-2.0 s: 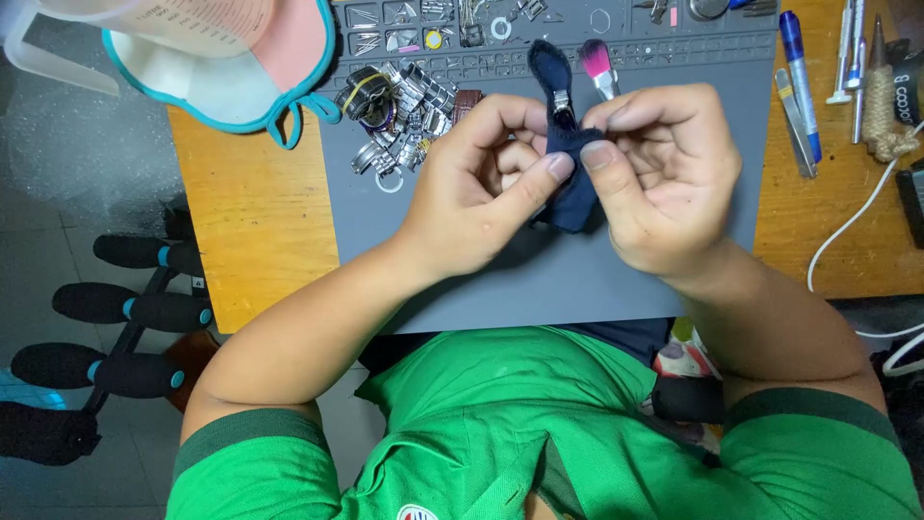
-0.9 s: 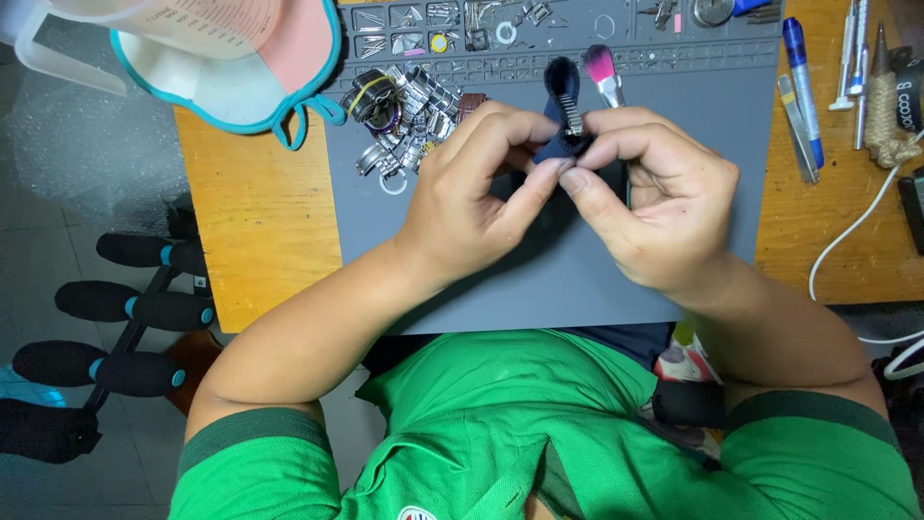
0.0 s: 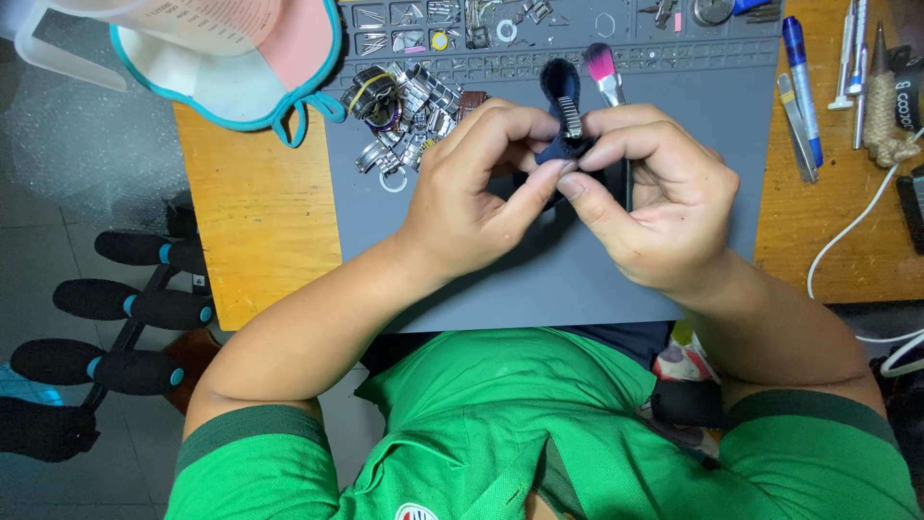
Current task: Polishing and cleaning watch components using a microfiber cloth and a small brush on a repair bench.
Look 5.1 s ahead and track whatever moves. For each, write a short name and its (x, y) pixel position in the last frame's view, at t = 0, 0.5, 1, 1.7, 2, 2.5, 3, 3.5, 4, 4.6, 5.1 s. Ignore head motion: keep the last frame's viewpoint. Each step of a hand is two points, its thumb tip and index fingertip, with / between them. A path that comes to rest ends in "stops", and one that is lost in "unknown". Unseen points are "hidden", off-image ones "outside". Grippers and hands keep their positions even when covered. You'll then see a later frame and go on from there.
navy microfiber cloth: (559, 149) (559, 146) (562, 148) (568, 197) (574, 171) (561, 201) (572, 180) (589, 179) (573, 172) (554, 151) (559, 161)
silver and purple bracelet watch: (569, 120) (561, 116) (527, 118) (536, 121) (538, 138) (528, 121) (543, 128) (553, 140) (556, 142) (528, 112) (536, 124)
left hand: (558, 164)/(550, 137) (561, 161)/(546, 145) (530, 150)/(529, 141) (535, 154)/(546, 131) (539, 167)/(526, 160) (517, 140)/(535, 136) (545, 158)/(543, 145) (549, 159)/(558, 154) (543, 162)/(550, 158) (548, 141)/(544, 147) (552, 152)/(532, 159)
right hand: (567, 175)/(589, 161) (562, 182)/(579, 172) (592, 162)/(602, 93) (671, 147)/(595, 145) (604, 130)/(607, 127) (634, 165)/(578, 147) (581, 162)/(572, 132) (595, 153)/(590, 122) (616, 127)/(602, 175) (578, 149)/(581, 128) (585, 151)/(586, 147)

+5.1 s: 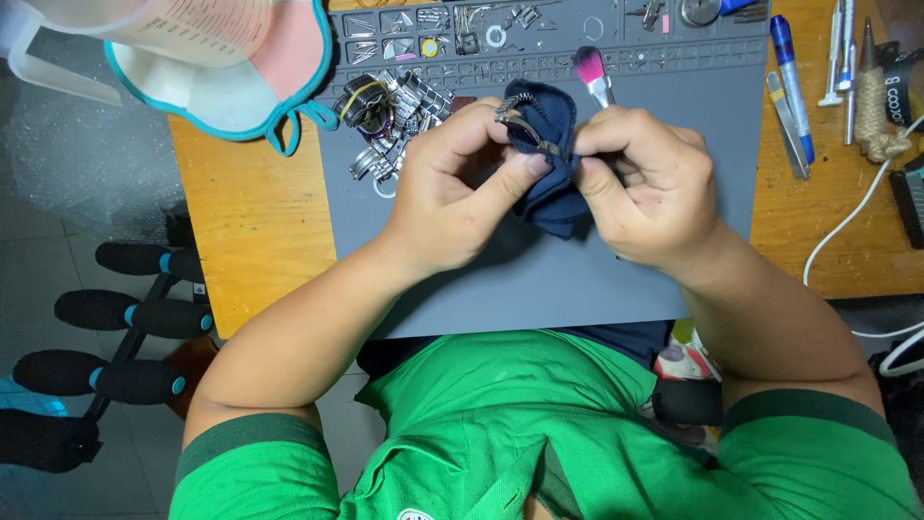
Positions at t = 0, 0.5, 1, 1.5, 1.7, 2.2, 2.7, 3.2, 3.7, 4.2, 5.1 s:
navy microfiber cloth: (549, 166) (549, 180) (547, 178) (543, 195) (544, 195) (552, 168) (545, 164) (530, 178) (537, 179) (565, 156) (543, 189)
silver and purple bracelet watch: (525, 130) (520, 126) (521, 124) (509, 131) (520, 137) (534, 130) (539, 119) (515, 111) (524, 110) (547, 72) (522, 105)
left hand: (541, 158)/(522, 165) (544, 162)/(513, 179) (541, 163)/(522, 165) (542, 165)/(544, 137) (542, 169)/(549, 134) (541, 174)/(555, 129) (517, 143)/(548, 146) (531, 143)/(511, 179) (538, 149)/(532, 174) (535, 153)/(564, 108) (539, 152)/(524, 159)
right hand: (574, 156)/(576, 152) (579, 169)/(585, 153) (575, 160)/(580, 144) (571, 176)/(574, 168) (577, 174)/(580, 153) (579, 152)/(587, 139) (585, 141)/(599, 131) (553, 164)/(560, 137) (552, 168)/(555, 121) (595, 141)/(587, 97) (581, 161)/(564, 127)

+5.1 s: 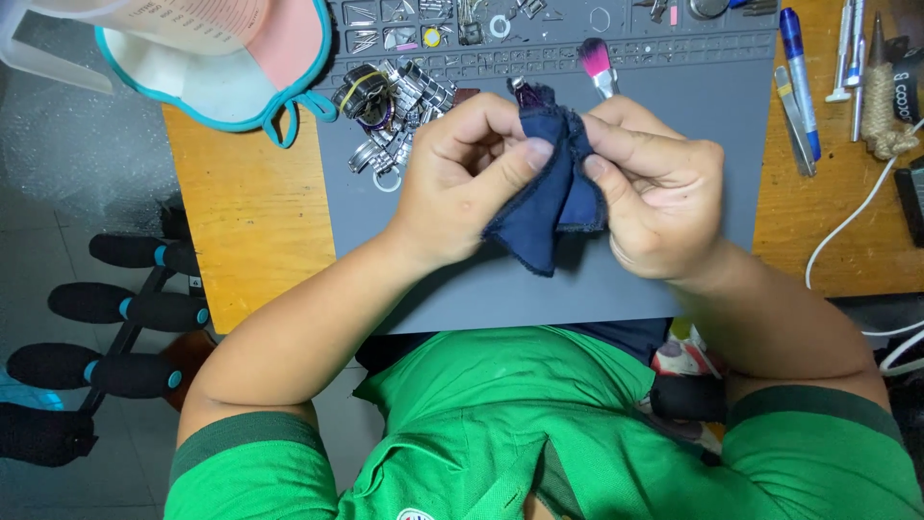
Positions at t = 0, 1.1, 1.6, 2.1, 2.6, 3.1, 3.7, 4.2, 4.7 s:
navy microfiber cloth: (549, 185) (571, 198) (555, 178) (558, 182) (545, 181) (543, 184) (607, 183) (597, 182) (600, 204)
silver and purple bracelet watch: (528, 98) (557, 136) (556, 132) (564, 150) (575, 144) (574, 147) (609, 124) (560, 161) (566, 166)
left hand: (545, 147)/(529, 154) (543, 163)/(538, 125) (535, 150)/(544, 117) (551, 167)/(550, 136) (531, 147)/(532, 123) (525, 137)/(531, 117) (542, 165)/(577, 106) (563, 175)/(572, 132) (561, 179)/(578, 143)
right hand: (587, 157)/(570, 121) (604, 161)/(579, 130) (570, 169)/(574, 109) (556, 185)/(573, 123) (579, 173)/(581, 114) (577, 178)/(587, 128) (693, 110)/(633, 151) (601, 133)/(619, 116) (606, 157)/(581, 192)

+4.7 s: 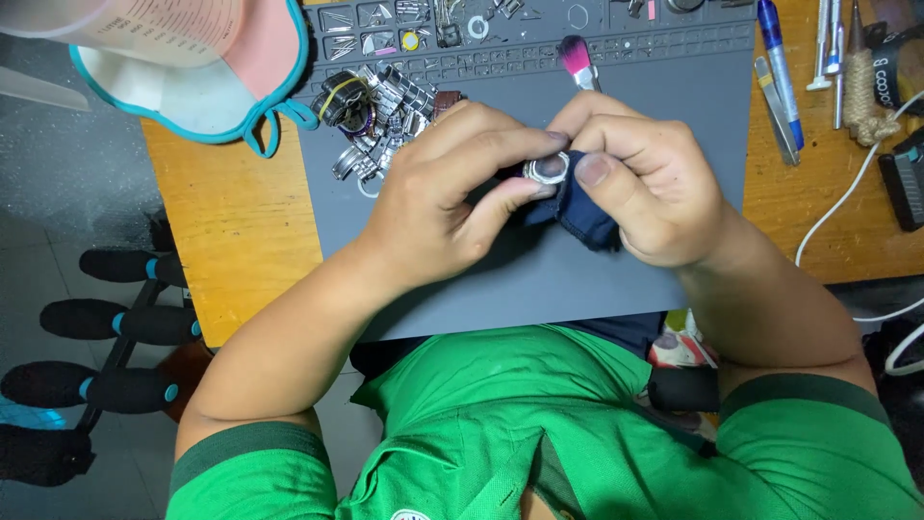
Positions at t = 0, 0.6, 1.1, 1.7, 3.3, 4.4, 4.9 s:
navy microfiber cloth: (583, 205) (580, 187) (577, 214) (554, 201) (590, 151) hidden (779, 143)
silver and purple bracelet watch: (547, 169) (540, 162) (520, 204) (507, 141) (524, 139) (505, 122) (517, 103)
pink-bristled brush with black handle: (586, 79) (586, 79) (586, 79) (586, 79) (586, 79) (586, 79) (624, 69)
left hand: (542, 182)/(558, 145) (544, 179)/(547, 139) (559, 230)/(536, 224) (499, 160)/(514, 183) (490, 119)/(534, 123) (479, 101)/(515, 83) (511, 107)/(510, 93)
right hand: (586, 158)/(565, 194) (614, 144)/(604, 189) (600, 182)/(583, 217) (570, 194)/(539, 213) (599, 124)/(637, 103) unknown

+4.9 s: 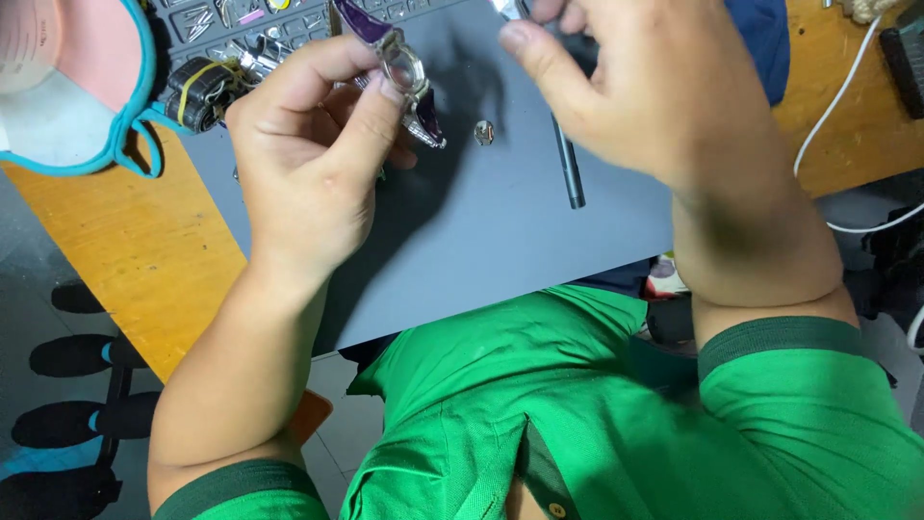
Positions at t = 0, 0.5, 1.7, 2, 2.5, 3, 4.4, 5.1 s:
silver and purple bracelet watch: (403, 72) (370, 66) (396, 76) (387, 69) (388, 64) (400, 72) (410, 90) (404, 85)
left hand: (396, 79)/(391, 60) (312, 54)/(333, 46) (373, 70)/(387, 38) (369, 70)/(380, 17) (372, 63)/(378, 38) (384, 81)/(362, 75) (397, 93)/(326, 107) (393, 85)/(327, 103)

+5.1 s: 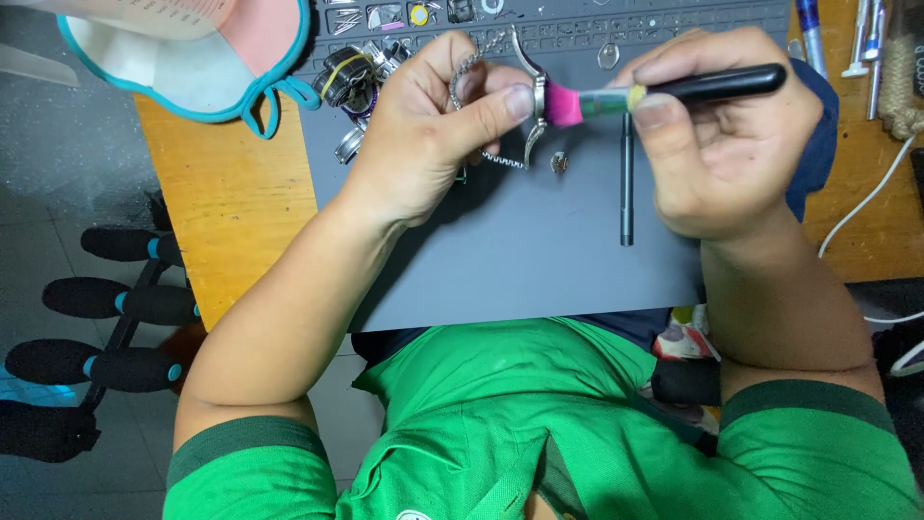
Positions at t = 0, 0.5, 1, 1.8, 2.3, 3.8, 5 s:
silver and purple bracelet watch: (534, 101) (548, 124) (562, 128) (538, 126) (537, 106) (558, 116) (573, 146)
pink-bristled brush with black handle: (650, 95) (588, 75) (602, 74) (712, 82) (680, 87) (731, 55) (686, 66)
left hand: (528, 99)/(465, 103) (549, 134)/(492, 123) (532, 129)/(551, 121) (515, 126)/(506, 104) (513, 100)/(503, 84) (510, 110)/(515, 92) (537, 133)/(550, 118)
right hand: (664, 88)/(669, 63) (550, 166)/(586, 102) (559, 162)/(598, 96) (729, 106)/(729, 64) (680, 118)/(688, 71) (743, 51)/(705, 35) (722, 43)/(677, 33)

